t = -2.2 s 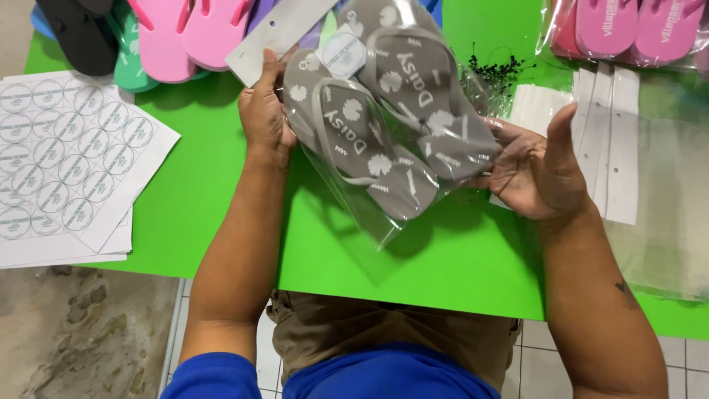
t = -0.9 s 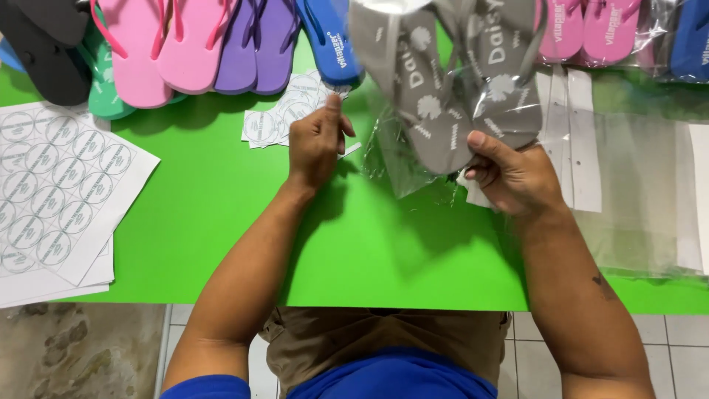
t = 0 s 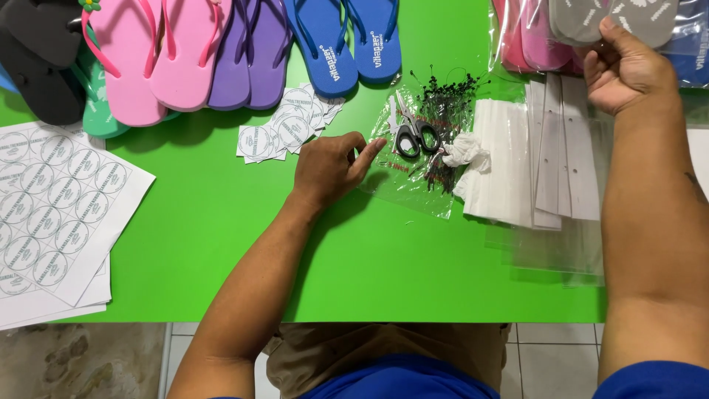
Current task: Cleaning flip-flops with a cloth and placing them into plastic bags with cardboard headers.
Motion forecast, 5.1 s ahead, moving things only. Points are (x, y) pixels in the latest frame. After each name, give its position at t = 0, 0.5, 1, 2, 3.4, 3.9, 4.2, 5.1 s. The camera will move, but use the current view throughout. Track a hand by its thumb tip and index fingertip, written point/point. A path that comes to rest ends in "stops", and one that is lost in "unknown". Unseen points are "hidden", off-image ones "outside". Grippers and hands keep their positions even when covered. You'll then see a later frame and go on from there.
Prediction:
gray Daisy flip-flops in plastic bag: (613, 16) (603, 28) (590, 34) (568, 29) (564, 42) stops
left hand: (382, 146)/(364, 158) (383, 147)/(363, 158) (382, 148)/(362, 158) (379, 147)/(363, 156) (377, 154)/(362, 158) (377, 158)/(363, 159) (375, 158)/(362, 158) (360, 62)/(300, 56)
right hand: (603, 20)/(609, 27) (606, 44)/(604, 67) (599, 30)/(646, 25) (552, 21)/(591, 5) (378, 227)/(396, 229) (379, 226)/(396, 227) (377, 226)/(395, 228) (378, 233)/(401, 232)

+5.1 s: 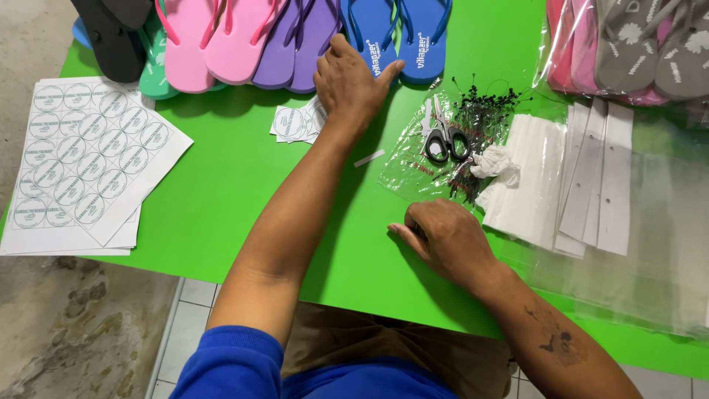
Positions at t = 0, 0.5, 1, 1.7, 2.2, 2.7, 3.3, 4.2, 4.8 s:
blue flip-flop: (370, 24) (377, 25) (480, 101) (407, 161) (436, 199) (405, 169) (413, 189) (430, 203) (436, 201)
crumpled white cloth: (495, 165) (495, 165) (495, 165) (495, 165) (495, 165) (495, 165) (495, 165) (485, 158) (500, 179)
left hand: (403, 61)/(346, 49) (368, 36)/(366, 48) (400, 132)/(418, 130) (413, 125)/(407, 131) (446, 171)/(437, 172) (406, 136)/(408, 132) (408, 140)/(398, 155) (441, 157)/(434, 173) (452, 168)/(460, 183)
right hand: (393, 229)/(416, 232) (397, 223)/(416, 227) (450, 179)/(458, 159) (461, 176)/(456, 162) (459, 174)/(456, 168) (534, 146)/(537, 139) (508, 156)/(518, 152) (477, 165)/(488, 161) (520, 151)/(474, 163)

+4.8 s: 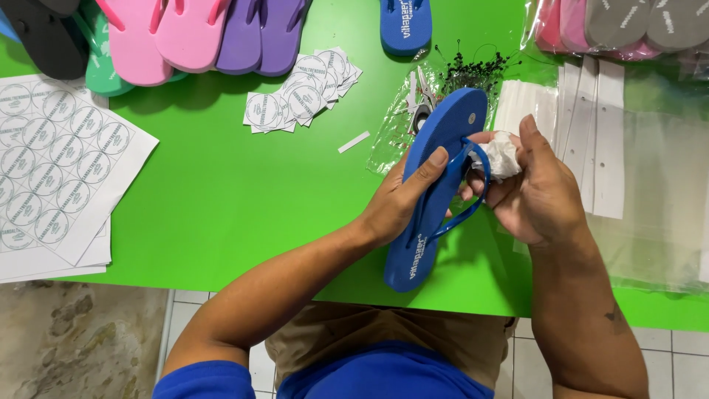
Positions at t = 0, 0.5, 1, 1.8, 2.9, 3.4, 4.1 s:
blue flip-flop: (434, 188) (424, 180) (395, 156) (377, 143) (431, 183) (405, 157) (408, 158)
crumpled white cloth: (497, 155) (478, 157) (452, 170) (418, 174) (469, 164) (456, 185) (477, 159)
left hand: (448, 150)/(457, 164) (434, 133)/(441, 158) (369, 107)/(409, 133) (358, 123)/(381, 116) (433, 136)/(441, 176) (379, 104)/(419, 125) (386, 126)/(414, 125)
right hand: (519, 124)/(468, 140) (479, 143)/(455, 166) (460, 153)/(435, 176) (414, 176)/(416, 160) (484, 129)/(456, 147) (477, 147)/(450, 185) (500, 135)/(467, 155)

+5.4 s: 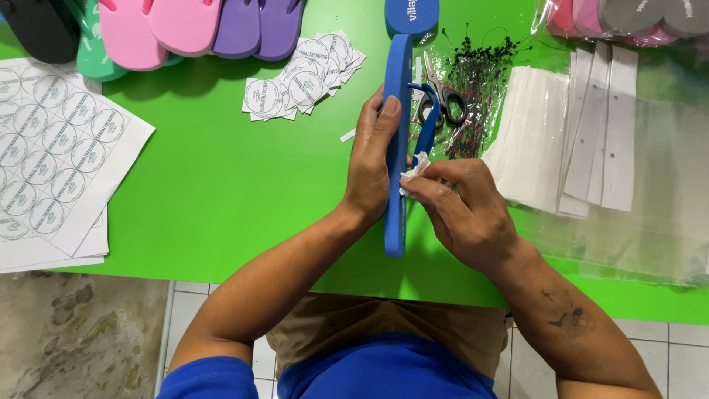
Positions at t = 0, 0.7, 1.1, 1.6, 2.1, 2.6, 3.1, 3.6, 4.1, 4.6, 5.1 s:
blue flip-flop: (399, 144) (449, 146) (420, 147) (400, 140) (399, 141) (422, 161) (441, 171) (446, 185) (446, 197) (443, 198) (444, 187)
crumpled white cloth: (414, 173) (496, 156) (457, 172) (423, 181) (423, 179) (463, 153) (544, 104) (496, 108) (469, 138) (446, 158) (512, 110)
left hand: (391, 103)/(399, 88) (465, 166)/(437, 93) (423, 121)/(408, 79) (393, 105)/(386, 75) (383, 102)/(393, 81) (404, 121)/(433, 129) (433, 132)/(468, 141) (470, 175)/(465, 158) (470, 184)/(467, 172) (463, 186)/(463, 170) (469, 183)/(465, 169)
right hand: (416, 188)/(409, 180) (509, 123)/(467, 124) (477, 144)/(452, 156) (430, 181)/(420, 185) (417, 183)/(422, 163) (456, 159)/(468, 151) (543, 106)/(567, 96) (488, 123)/(507, 101) (477, 140)/(478, 129) (455, 156)/(454, 149) (508, 117)/(515, 104)

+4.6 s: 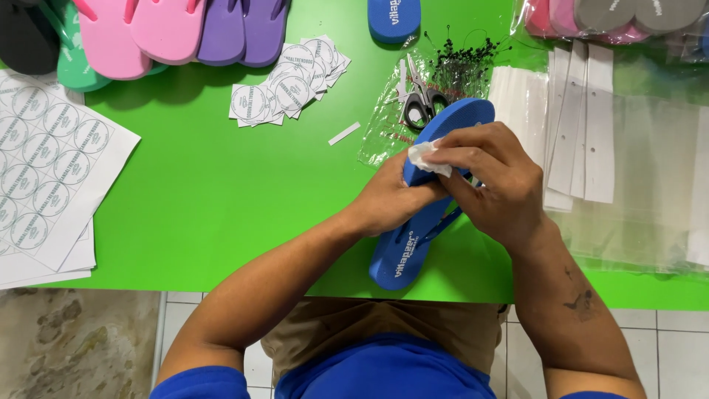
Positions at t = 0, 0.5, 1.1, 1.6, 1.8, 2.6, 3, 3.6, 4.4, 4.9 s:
blue flip-flop: (429, 197) (429, 187) (430, 182) (426, 190) (428, 190) (404, 154) (407, 160) (401, 147) (406, 151) (384, 123)
crumpled white cloth: (429, 158) (491, 110) (505, 108) (447, 136) (472, 118) (420, 131) (420, 130) (423, 162) (421, 154) (411, 173)
left hand: (447, 185)/(447, 170) (452, 182)/(448, 168) (423, 138)/(451, 164) (400, 131)/(456, 155) (414, 134)/(460, 161) (383, 134)/(415, 111) (389, 134)/(419, 112) (383, 120)/(411, 100) (388, 114)/(414, 96) (383, 88)/(389, 114)
right hand: (437, 156)/(435, 149) (487, 116)/(493, 103) (496, 113)/(517, 105) (450, 139)/(455, 134) (464, 123)/(480, 115) (425, 149)/(428, 128) (425, 147)/(426, 129) (424, 160)/(425, 151) (414, 156)/(417, 149) (412, 179)/(420, 169)

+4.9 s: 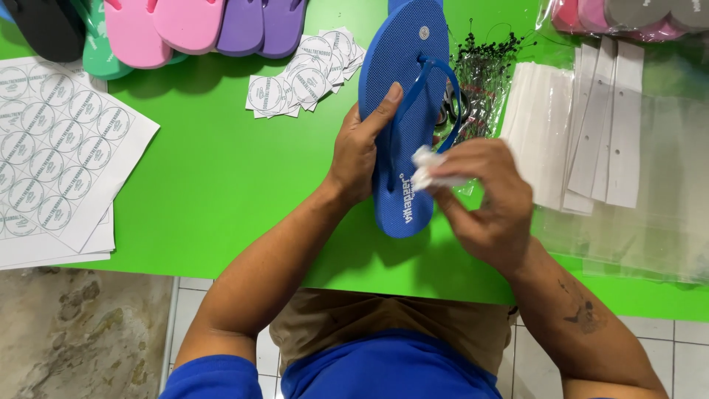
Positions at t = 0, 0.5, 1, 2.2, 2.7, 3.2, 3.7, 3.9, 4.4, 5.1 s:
blue flip-flop: (405, 116) (400, 115) (421, 141) (430, 154) (431, 156) (404, 105) (391, 90) (378, 86) (375, 87) (352, 78)
crumpled white cloth: (430, 168) (407, 187) (446, 149) (487, 124) (509, 103) (433, 150) (402, 190) (397, 210) (423, 153) (413, 170)
left hand: (407, 81)/(411, 107) (445, 128)/(420, 108) (421, 151)/(416, 142) (431, 165)/(427, 154) (457, 156)/(443, 146) (368, 76)/(432, 84) (358, 79)/(419, 77) (340, 74)/(405, 66) (336, 71)/(401, 58) (308, 70)/(380, 55)
right hand: (431, 174)/(440, 165) (409, 193)/(410, 184) (439, 152)/(441, 138) (477, 130)/(487, 120) (506, 107)/(511, 95) (432, 162)/(440, 146) (400, 194)/(396, 182) (401, 213)/(392, 203) (416, 172)/(423, 155) (410, 175)/(411, 160)

